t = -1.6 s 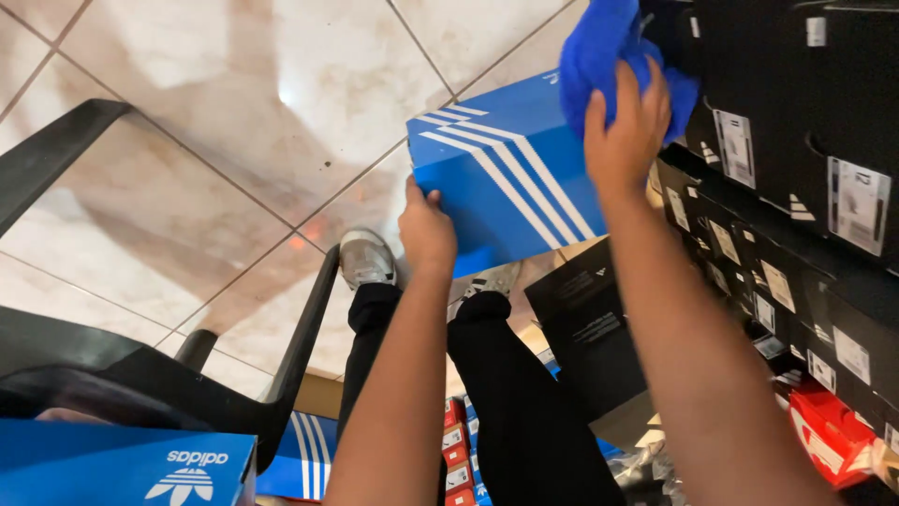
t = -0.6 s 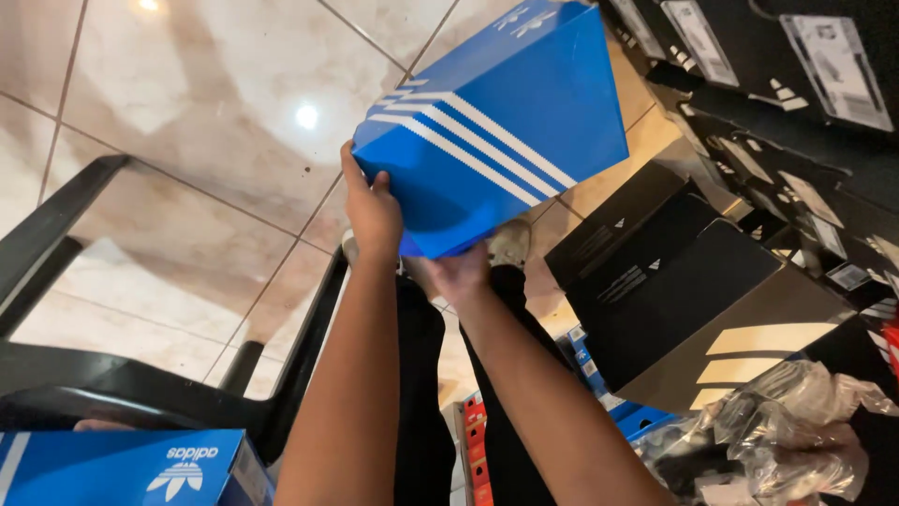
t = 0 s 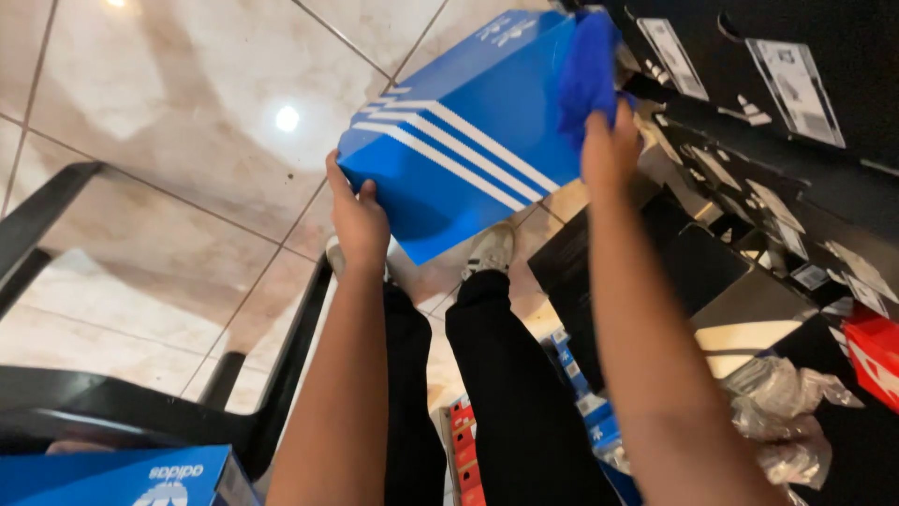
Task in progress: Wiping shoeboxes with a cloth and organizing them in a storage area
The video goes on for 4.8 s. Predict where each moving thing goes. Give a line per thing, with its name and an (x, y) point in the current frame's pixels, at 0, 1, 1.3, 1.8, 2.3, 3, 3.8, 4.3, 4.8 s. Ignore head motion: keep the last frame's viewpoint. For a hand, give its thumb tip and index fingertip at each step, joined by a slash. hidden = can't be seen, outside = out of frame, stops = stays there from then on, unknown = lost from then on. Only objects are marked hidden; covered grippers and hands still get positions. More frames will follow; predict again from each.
blue cleaning cloth: (587, 77) (358, 231) (389, 200) (376, 184) (418, 252) (473, 209) (424, 105) (488, 31) (445, 90)
blue Adidas shoebox: (464, 148) (464, 136) (485, 124) (484, 121) (484, 129) (501, 128) (456, 135) (428, 99) (442, 103)
left hand: (367, 185)/(333, 150) (391, 235)/(341, 213) (338, 173)/(354, 169) (334, 179)/(349, 177) (402, 242)/(408, 238) (486, 210)/(449, 210) (330, 156)/(322, 83) (285, 140)/(272, 74) (281, 151)/(257, 82)
right hand: (595, 113)/(608, 101) (470, 177)/(501, 130) (503, 144)/(572, 97) (505, 148)/(576, 101) (547, 178)/(541, 191) (504, 248)/(519, 119) (389, 116)/(457, 87) (452, 22)/outside unknown

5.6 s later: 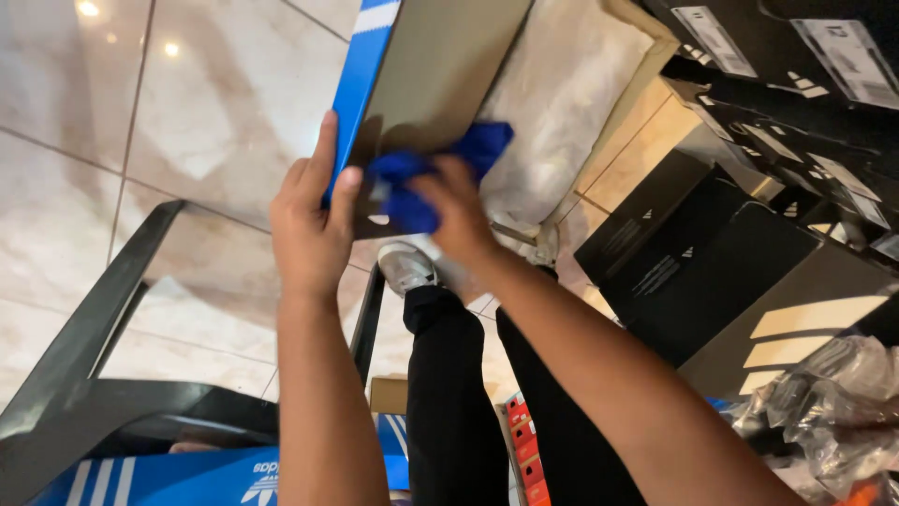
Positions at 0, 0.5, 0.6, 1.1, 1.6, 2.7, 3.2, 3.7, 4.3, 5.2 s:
blue cleaning cloth: (435, 171) (634, 301) (622, 268) (585, 231) (613, 401) outside (486, 162) (525, 115) (569, 61) (531, 37)
blue Adidas shoebox: (492, 112) (578, 133) (561, 119) (558, 123) (487, 186) (280, 443) stops
blue Adidas shoebox: hidden (439, 152) (439, 152) (439, 152) (439, 152) (439, 152) (439, 152) (486, 107) (489, 117) (477, 127)
left hand: (355, 169)/(332, 119) (521, 199)/(498, 147) (515, 184)/(472, 115) (501, 179)/(454, 136) (406, 398)/(322, 341) outside (459, 248)/(433, 220) (442, 186)/(409, 152) (448, 188)/(414, 154) (439, 194)/(411, 155)
right hand: (411, 215)/(413, 178) (620, 270)/(619, 269) (619, 217)/(611, 218) (541, 185)/(555, 175) (515, 367)/(513, 289) outside (514, 168)/(506, 144) (516, 158)/(523, 115) (543, 102)/(562, 60) (527, 18)/outside

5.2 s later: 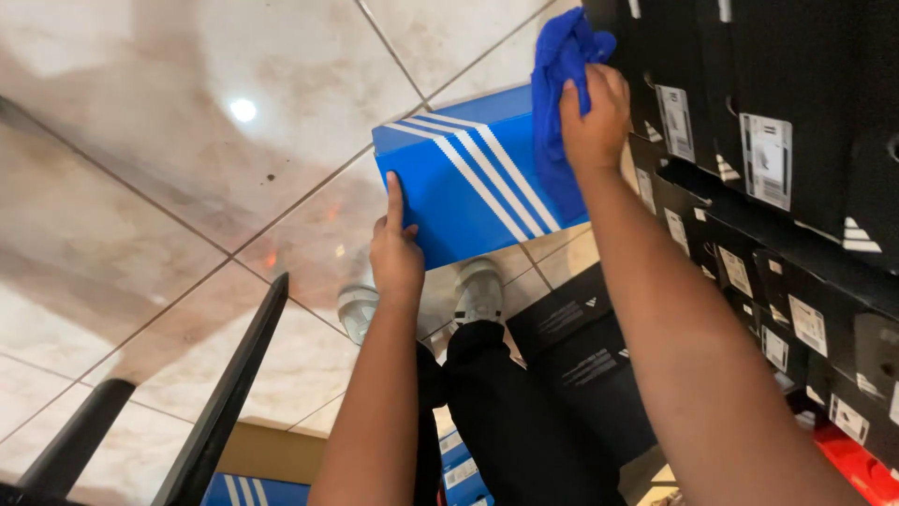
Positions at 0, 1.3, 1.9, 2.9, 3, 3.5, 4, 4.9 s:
blue cleaning cloth: (565, 105) (536, 224) (411, 280) (393, 260) (409, 234) (606, 118) (512, 108) (459, 95)
blue Adidas shoebox: (478, 176) (498, 154) (499, 133) (517, 155) (528, 161) (526, 162) (498, 157) (506, 148)
left hand: (402, 235)/(386, 178) (425, 221)/(392, 173) (391, 276)/(374, 263) (390, 267)/(391, 261) (426, 280)/(414, 261) (605, 209)/(601, 136) (361, 133)/(374, 59) (366, 142)/(379, 80)
right hand: (569, 84)/(578, 69) (515, 221)/(514, 216) (463, 251)/(456, 246) (557, 196)/(543, 204) (570, 197)/(577, 217) (594, 214)/(605, 128) (559, 78)/(604, 62) (473, 85)/(488, 40)

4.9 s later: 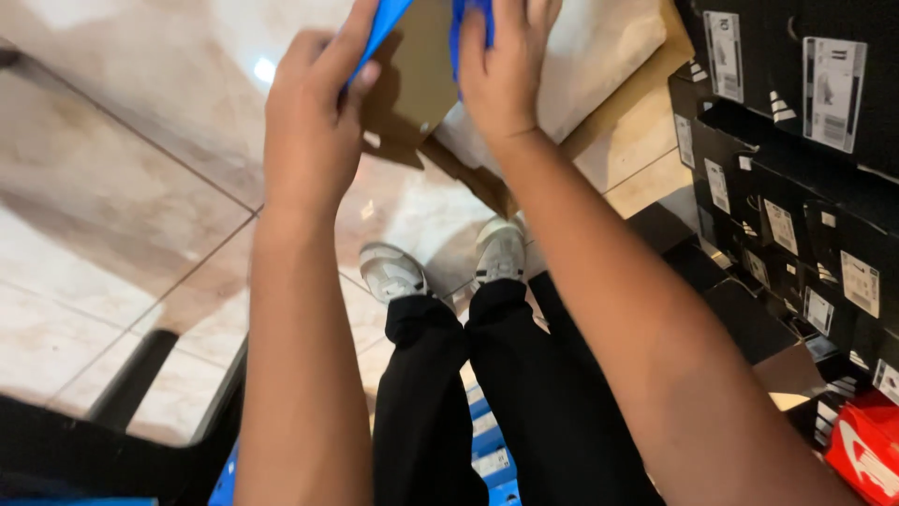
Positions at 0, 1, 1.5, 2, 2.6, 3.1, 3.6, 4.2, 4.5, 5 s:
blue cleaning cloth: (471, 31) (551, 204) (569, 264) (546, 244) (568, 238) outside outside outside outside (584, 306)
blue Adidas shoebox: outside outside outside outside outside outside (27, 490) outside (532, 290) (577, 151)
blue Adidas shoebox: (520, 84) (537, 103) (507, 133) (497, 119) (568, 102) (584, 46) (584, 46) (584, 46) (584, 46) hidden
left hand: (363, 80)/(371, 4) (486, 144)/(442, 67) (455, 213)/(412, 167) (452, 171)/(408, 121) (506, 133)/(503, 88) outside outside unknown
right hand: (486, 18)/outside (554, 125)/(554, 150) (535, 199)/(548, 188) (499, 186)/(524, 170) (577, 171)/(575, 167) outside outside unknown

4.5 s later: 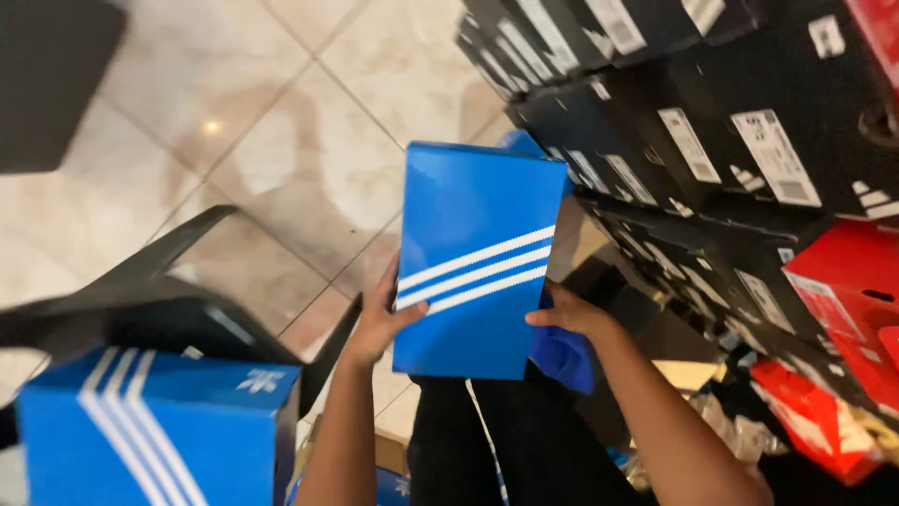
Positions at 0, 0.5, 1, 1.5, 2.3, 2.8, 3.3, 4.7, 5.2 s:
blue cleaning cloth: (562, 354) (526, 297) (527, 332) (280, 394) (496, 461) (505, 345) (527, 332) hidden outside
blue Adidas shoebox: (475, 264) (509, 215) (513, 190) (513, 190) (513, 190) (513, 190) (513, 190) hidden hidden
blue Adidas shoebox: (157, 429) (157, 429) (157, 429) (228, 386) (428, 334) (514, 221) (528, 212) (701, 227) (701, 227)
left hand: (437, 304)/(400, 249) (478, 220)/(468, 186) (444, 293)/(433, 260) (177, 485)/(207, 473) (345, 423)/(322, 371) (477, 240)/(462, 210) (479, 229)/(464, 192) outside outside
right hand: (521, 321)/(523, 273) (518, 257)/(527, 245) (495, 323)/(477, 294) (201, 450)/(220, 365) (463, 434)/(465, 378) (501, 299)/(514, 285) (517, 281)/(522, 283) unknown

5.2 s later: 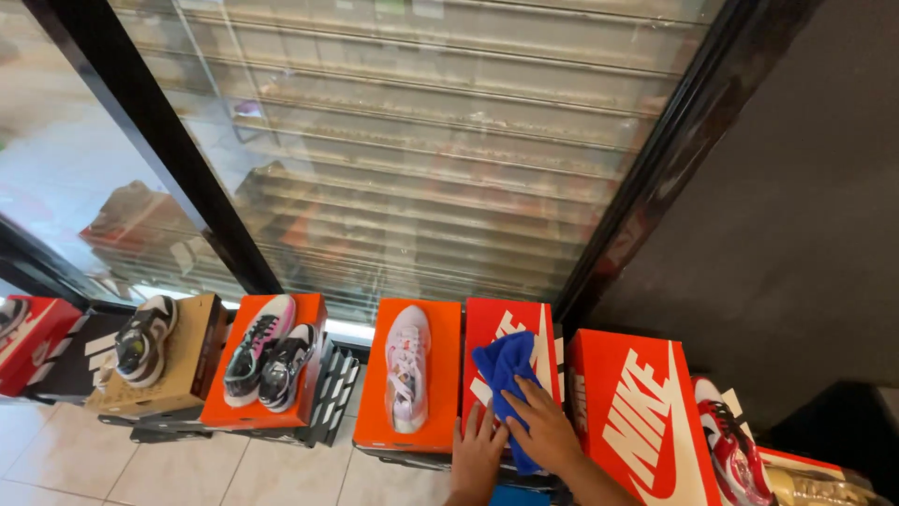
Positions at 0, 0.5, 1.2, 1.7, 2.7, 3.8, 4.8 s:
blue cleaning cloth: (508, 382) (502, 366) (486, 330) (479, 328) (495, 317) (478, 316) (588, 375)
red Nike shoebox: (508, 372) (508, 372) (508, 372) (508, 372) (508, 372) (508, 372) (521, 354)
left hand: (504, 439)/(507, 416) (499, 439)/(506, 412) (502, 446)/(506, 422) (500, 452)/(509, 419) (502, 447)/(509, 415) (501, 434)/(502, 420) (508, 421)/(469, 378)
right hand: (504, 411)/(503, 383) (517, 391)/(506, 376) (493, 369)/(484, 338) (489, 365)/(480, 335) (496, 351)/(492, 324) (482, 346)/(476, 319) (604, 391)/(606, 364)

